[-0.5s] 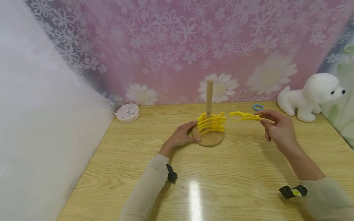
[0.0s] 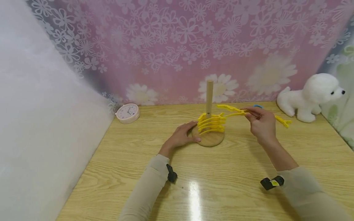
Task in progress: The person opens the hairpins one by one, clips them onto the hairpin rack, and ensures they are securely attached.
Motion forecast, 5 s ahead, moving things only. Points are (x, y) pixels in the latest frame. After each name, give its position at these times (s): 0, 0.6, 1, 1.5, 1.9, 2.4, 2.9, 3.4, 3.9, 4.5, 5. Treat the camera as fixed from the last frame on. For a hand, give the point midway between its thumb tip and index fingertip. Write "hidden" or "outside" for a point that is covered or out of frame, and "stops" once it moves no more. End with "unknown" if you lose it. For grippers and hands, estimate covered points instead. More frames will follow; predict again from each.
yellow hair clip: (233, 110) (216, 109) (213, 109) (212, 110) (212, 112) stops
right hand: (245, 111) (230, 109) (226, 110) (225, 110) (225, 111) (223, 112) (222, 110) (224, 110) (248, 110) (284, 118) (284, 123)

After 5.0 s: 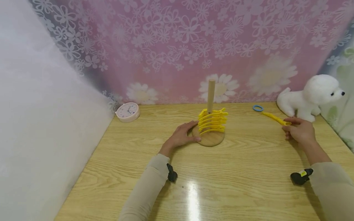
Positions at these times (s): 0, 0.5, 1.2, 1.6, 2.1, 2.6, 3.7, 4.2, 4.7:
yellow hair clip: (277, 118) (277, 122) (278, 119) (264, 112) (247, 108) (236, 105) (214, 107) stops
right hand: (284, 123) (289, 125) (287, 122) (275, 112) (261, 109) (249, 104) (227, 105) (226, 106) (226, 108)

